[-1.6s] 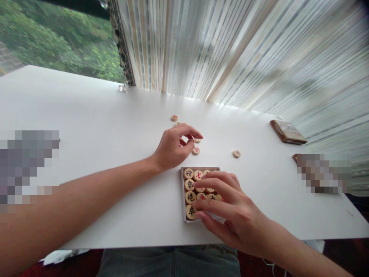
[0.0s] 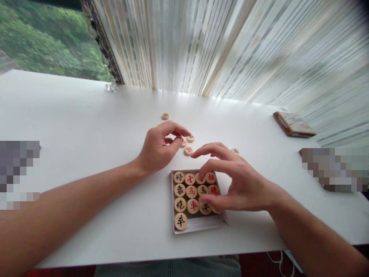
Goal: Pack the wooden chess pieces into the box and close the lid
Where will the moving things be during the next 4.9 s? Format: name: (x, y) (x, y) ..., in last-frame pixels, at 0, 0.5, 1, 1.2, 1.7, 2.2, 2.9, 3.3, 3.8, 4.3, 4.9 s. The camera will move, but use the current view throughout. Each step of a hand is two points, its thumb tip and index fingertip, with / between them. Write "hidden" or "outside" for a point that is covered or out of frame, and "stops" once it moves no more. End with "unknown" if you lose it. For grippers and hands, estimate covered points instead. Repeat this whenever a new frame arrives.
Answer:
right hand: (199, 194)/(202, 185) (197, 214)/(188, 193) (193, 208)/(190, 198) (192, 208)/(189, 198) (195, 213)/(191, 193) (210, 215)/(196, 193) (205, 207)/(197, 200) (205, 210)/(201, 204) (205, 206)/(201, 205) (204, 203)/(199, 203) (220, 208)/(220, 210)

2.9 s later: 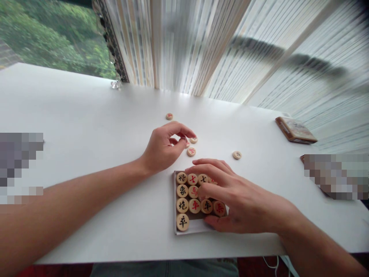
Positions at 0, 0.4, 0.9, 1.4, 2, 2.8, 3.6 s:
right hand: (207, 209)/(199, 201) (207, 212)/(204, 206) (207, 208)/(203, 207) (206, 205)/(201, 205) (222, 210)/(222, 212) (222, 206)/(210, 199) (222, 204)/(214, 199)

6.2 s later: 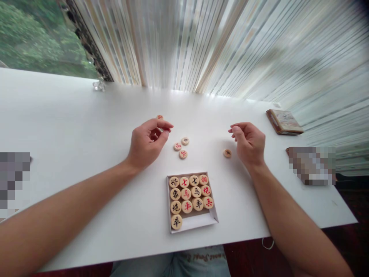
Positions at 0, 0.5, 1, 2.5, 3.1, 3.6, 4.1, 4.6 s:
round wooden chess piece with red 兵 character: (178, 146) (178, 146) (178, 146) (175, 139) (178, 138) (176, 134) (177, 136) (180, 142)
left hand: (168, 132)/(172, 129) (167, 134)/(172, 129) (170, 147)/(177, 139) (180, 143)/(175, 140) (180, 138)/(180, 138) (179, 135)/(179, 132) (180, 141)/(180, 131) (183, 148)/(184, 141)
right hand: (234, 127)/(230, 128) (223, 134)/(220, 135) (217, 139)/(215, 140) (171, 141)/(176, 139) (174, 141)/(178, 136) (177, 133)/(175, 131) (175, 138)/(173, 133) (171, 147)/(180, 144)

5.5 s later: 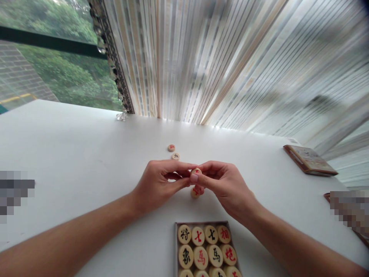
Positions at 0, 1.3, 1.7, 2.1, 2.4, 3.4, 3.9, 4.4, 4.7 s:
round wooden chess piece with red 兵 character: (196, 174) (193, 166) (193, 168) (193, 169) (193, 172) (195, 177) stops
left hand: (198, 181)/(201, 169) (195, 173)/(194, 162) (195, 176)/(196, 161) (196, 177)/(196, 165) (198, 181)/(198, 167) (199, 186)/(201, 175) (198, 186)/(199, 173) (199, 187)/(198, 169) (196, 181)/(197, 175)
right hand: (188, 181)/(193, 176) (192, 177)/(193, 164) (192, 176)/(190, 164) (193, 170)/(189, 178) (190, 176)/(193, 185) (189, 181)/(196, 186) (190, 188)/(194, 185) (193, 180)/(195, 183) (197, 187)/(192, 180)

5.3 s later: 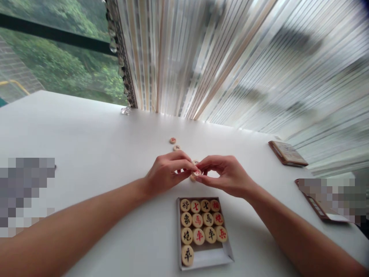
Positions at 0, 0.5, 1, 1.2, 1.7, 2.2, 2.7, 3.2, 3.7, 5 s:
round wooden chess piece with red 兵 character: (197, 173) (215, 202) (209, 257) (207, 256) (203, 255) (202, 254) (201, 253) (201, 253) (201, 253) hidden
round wooden chess piece with red 兵 character: (193, 178) (193, 178) (193, 178) (193, 178) (193, 178) (193, 178) (193, 178) (193, 178) (194, 176) (191, 160)
left hand: (196, 171)/(198, 173) (187, 163)/(195, 161) (187, 163)/(195, 162) (187, 163)/(195, 162) (187, 163)/(196, 162) (187, 163)/(196, 163) (187, 162)/(196, 163) (174, 143)/(178, 141) (176, 144)/(179, 143) (191, 158)/(188, 166)
right hand: (195, 182)/(194, 172) (214, 211)/(215, 204) (214, 261)/(210, 254) (211, 260)/(206, 254) (217, 272)/(205, 262) (216, 272)/(204, 263) (224, 256)/(211, 251) (216, 135)/(213, 140) (199, 182)/(192, 180) (190, 160)/(190, 161)

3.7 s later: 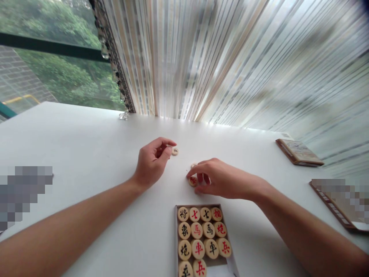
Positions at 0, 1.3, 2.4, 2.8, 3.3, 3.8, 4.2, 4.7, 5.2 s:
round wooden chess piece with red 兵 character: (193, 181) (187, 162) (188, 159) (190, 166) (189, 163) (190, 165) (189, 167) (187, 159) (188, 158)
left hand: (172, 148)/(176, 147) (188, 162)/(185, 170) (191, 165)/(191, 156) (192, 171)/(192, 166) (192, 172)/(190, 165) (193, 171)/(189, 168) (192, 174)/(190, 169) (190, 165)/(187, 160) (190, 163)/(188, 155)
right hand: (198, 188)/(191, 186) (186, 165)/(187, 165) (189, 160)/(187, 156) (184, 171)/(188, 167) (188, 163)/(188, 173) (184, 174)/(183, 168) (183, 171)/(185, 173) (187, 165)/(182, 160) (188, 167)/(187, 156)

